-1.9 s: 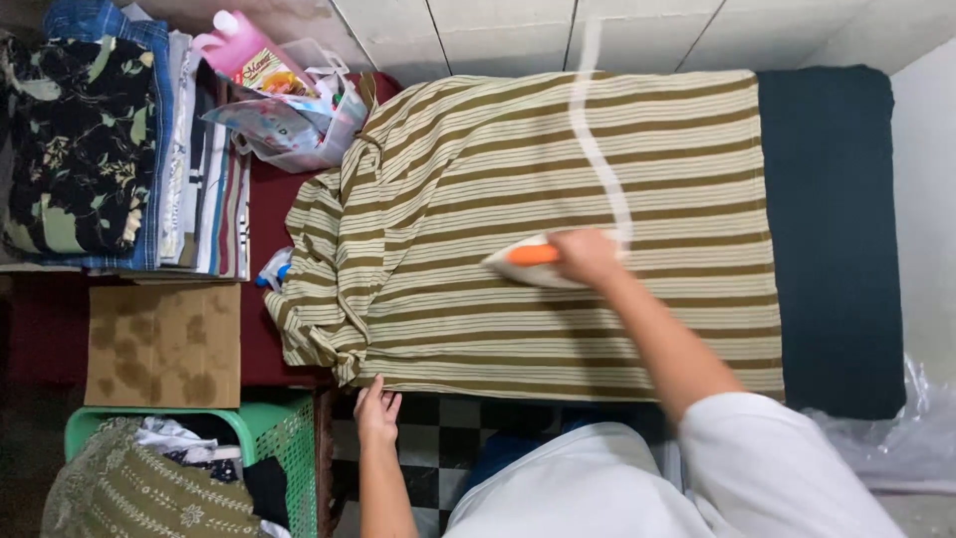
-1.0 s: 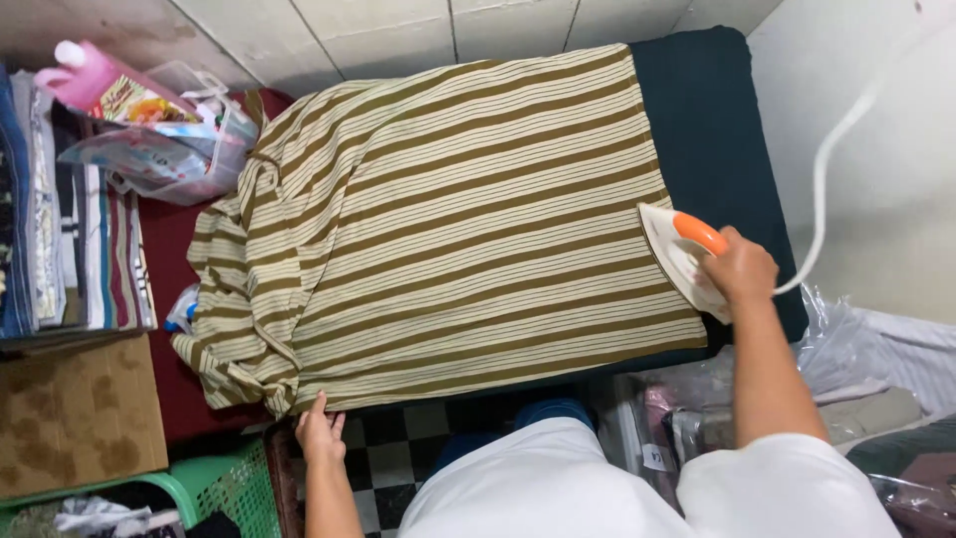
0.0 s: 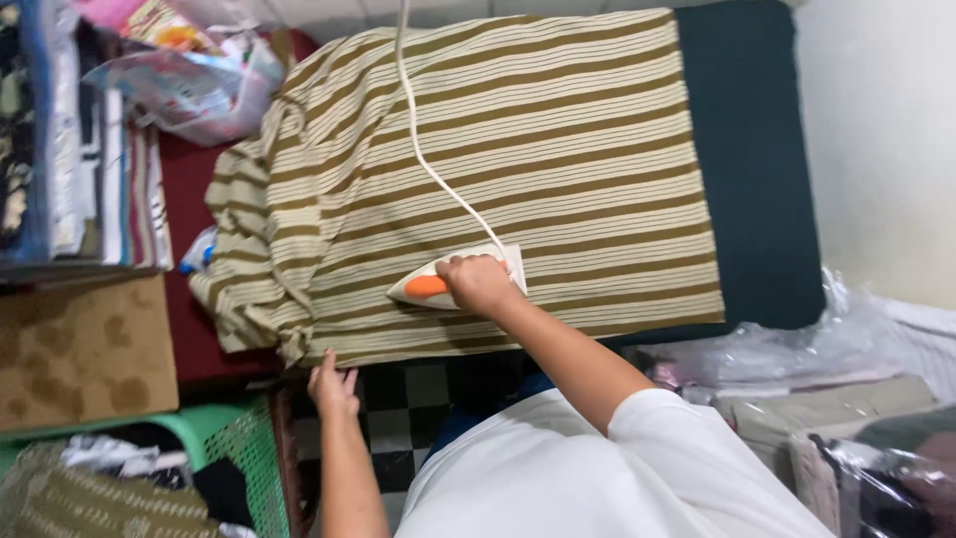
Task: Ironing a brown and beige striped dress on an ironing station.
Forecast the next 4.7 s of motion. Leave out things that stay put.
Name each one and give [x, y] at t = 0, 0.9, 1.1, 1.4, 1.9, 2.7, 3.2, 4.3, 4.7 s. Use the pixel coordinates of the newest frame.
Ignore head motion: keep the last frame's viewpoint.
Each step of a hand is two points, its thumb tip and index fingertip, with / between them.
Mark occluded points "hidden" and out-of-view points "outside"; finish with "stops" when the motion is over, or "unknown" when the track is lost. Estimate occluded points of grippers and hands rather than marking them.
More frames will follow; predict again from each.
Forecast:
white iron with orange handle: [456, 281] [652, 290] [575, 304] [468, 327] [424, 334] [673, 273] [491, 282] [677, 228] [551, 231]
left hand: [329, 351]/[329, 352] [335, 361]/[328, 358] [336, 361]/[329, 359] [336, 357]/[331, 356] [334, 350]/[327, 356] [337, 337]/[332, 332] [333, 337]/[332, 330] [331, 352]/[291, 367] [385, 288]/[362, 267]
right hand: [455, 282]/[452, 277] [666, 294]/[665, 284] [593, 312]/[587, 299] [480, 333]/[473, 326] [433, 336]/[430, 332] [685, 272]/[688, 262] [504, 284]/[500, 277] [693, 226]/[698, 218] [567, 233]/[566, 222]

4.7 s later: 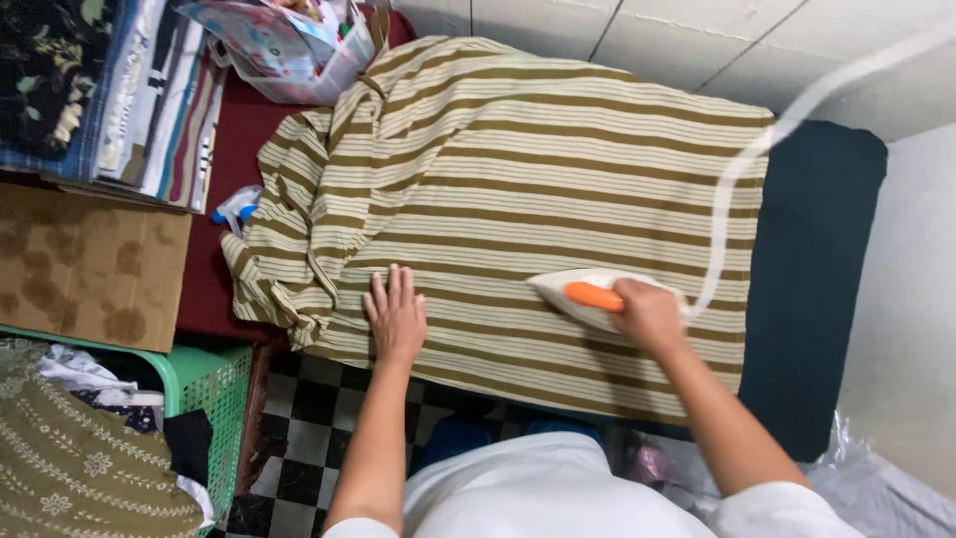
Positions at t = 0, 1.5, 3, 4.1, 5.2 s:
white iron with orange handle: [600, 300] [664, 271] [710, 235] [613, 167] [618, 231]
left hand: [413, 296]/[398, 268] [429, 274]/[404, 251] [448, 261]/[423, 237] [457, 262]/[426, 240] [458, 259]/[428, 236]
right hand: [616, 308]/[619, 298] [677, 281]/[687, 272] [728, 243]/[734, 241] [631, 182]/[638, 175] [631, 250]/[642, 240]

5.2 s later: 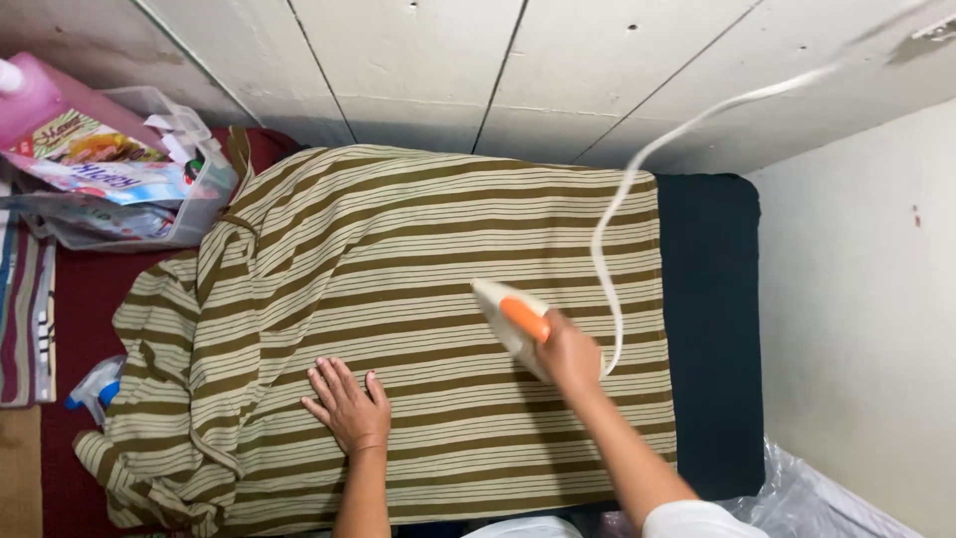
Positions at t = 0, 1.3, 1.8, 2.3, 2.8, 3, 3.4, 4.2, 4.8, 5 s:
white iron with orange handle: [526, 326] [657, 244] [702, 239] [732, 227] stops
brown and beige striped dress: [403, 344] [403, 344] [403, 344] [403, 344] [445, 347] [442, 355] [477, 340] [429, 508] [418, 511] [416, 470]
left hand: [371, 375]/[331, 358] [367, 378]/[328, 362] [366, 378]/[327, 361] [363, 378]/[330, 361] [248, 466]/[241, 475] [225, 472]/[232, 454] [70, 413]/[87, 385] outside outside outside
right hand: [545, 333]/[554, 319] [672, 243]/[691, 238] [717, 235]/[740, 230] [672, 410]/[701, 397] [687, 410]/[689, 413] [720, 391]/[715, 387] outside outside outside outside

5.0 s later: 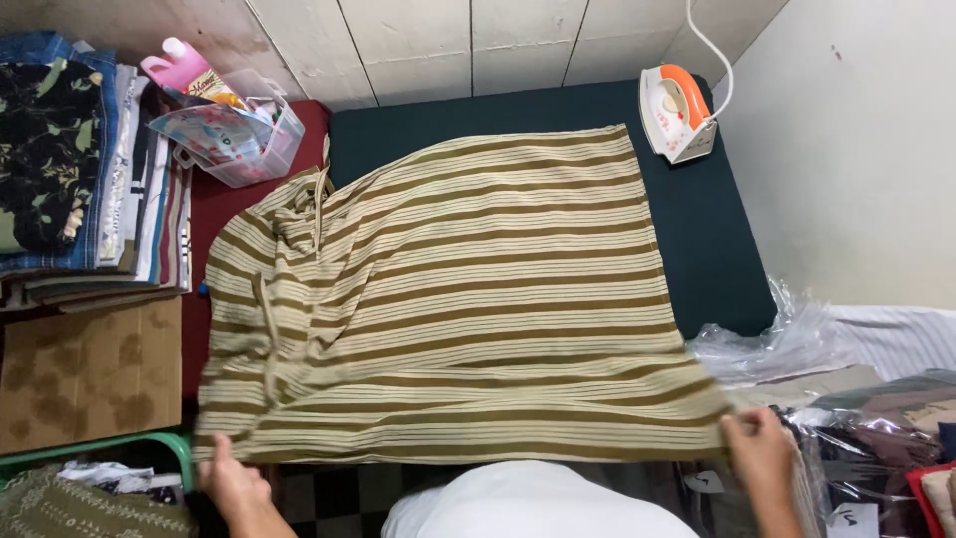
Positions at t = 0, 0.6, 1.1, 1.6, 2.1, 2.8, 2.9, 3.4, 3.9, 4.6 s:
white iron with orange handle: [675, 114] [675, 114] [654, 118] [662, 119] [652, 118] [590, 158] [570, 159] [448, 161] [394, 167] [567, 165]
brown and beige striped dress: [448, 311] [438, 263] [434, 278] [438, 261] [429, 269] [428, 265] [428, 266] [425, 260] [416, 256] [417, 270]
left hand: [214, 437]/[213, 444] [287, 351]/[272, 343] [339, 236]/[333, 221] [337, 218]/[322, 200] [325, 201]/[320, 192] [317, 192]/[314, 193] [318, 193]/[314, 194] [322, 186]/[322, 190] [325, 187]/[316, 173] [331, 257]/[296, 256]
right hand: [725, 416]/[737, 416] [652, 311]/[658, 310] [660, 143]/[663, 134] [603, 155]/[601, 141] [646, 118]/[651, 99] [598, 149]/[601, 143] [579, 147]/[581, 140] [453, 152]/[453, 144] [401, 159]/[397, 152] [574, 155]/[577, 147]

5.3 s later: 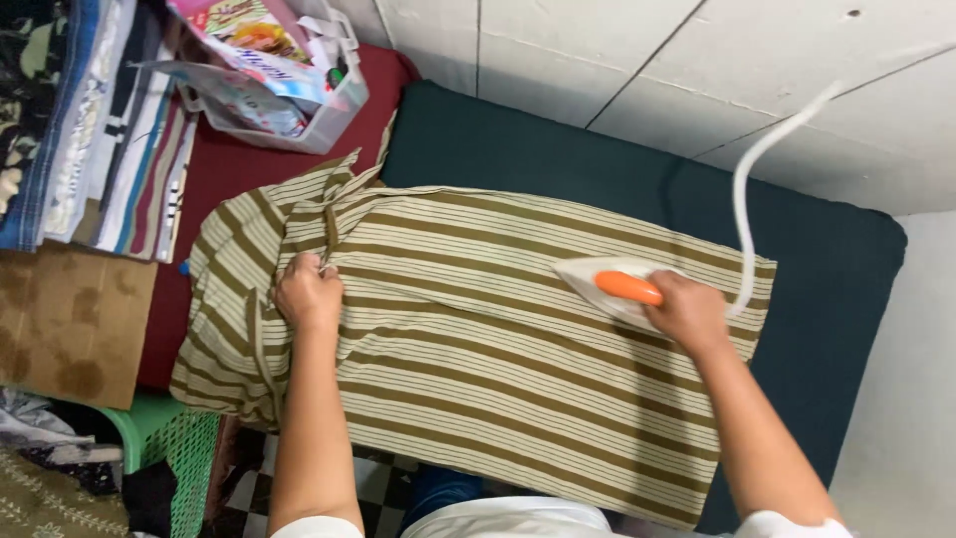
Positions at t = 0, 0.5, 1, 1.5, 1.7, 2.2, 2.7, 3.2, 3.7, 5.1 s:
white iron with orange handle: [626, 291] [452, 262] [658, 305] [738, 374] [687, 356] [471, 313] [565, 333] [716, 420] [583, 388] [737, 359]
brown and beige striped dress: [471, 344] [471, 326] [462, 329] [475, 331] [481, 332] [478, 323] [493, 325] [465, 326] stops
left hand: [331, 268]/[317, 263] [343, 268]/[323, 261] [336, 270]/[319, 268] [322, 297]/[306, 294] [315, 294]/[300, 290] [312, 286]/[301, 278] [316, 283]/[305, 275] [349, 352]/[343, 344] [346, 356]/[344, 351] [499, 333]/[489, 296]
right hand: [644, 303]/[649, 287] [464, 265]/[459, 259] [674, 325]/[687, 297] [762, 382]/[770, 378] [704, 371]/[708, 354] [480, 327]/[478, 316] [572, 341]/[570, 325] [732, 438]/[740, 432] [592, 406]/[588, 393] [764, 373]/[775, 372]

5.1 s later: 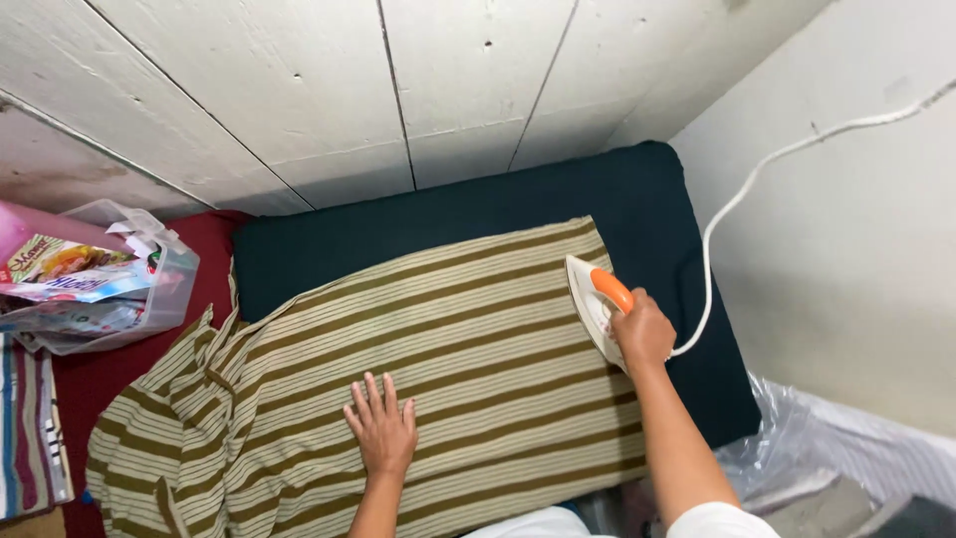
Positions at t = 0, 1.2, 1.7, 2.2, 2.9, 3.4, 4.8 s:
white iron with orange handle: [606, 309] [503, 261] [347, 301] [402, 293] [565, 271] [358, 369] [443, 427]
left hand: [412, 402]/[385, 376] [415, 403]/[386, 378] [411, 401]/[381, 377] [416, 403]/[387, 378] [415, 405]/[386, 381] [389, 448]/[372, 429] [335, 529]/[337, 515]
right hand: [624, 310]/[632, 305] [516, 261]/[515, 252] [364, 299]/[354, 290] [419, 287]/[411, 279] [574, 267]/[580, 261] [372, 367]/[362, 362] [452, 434]/[447, 427]

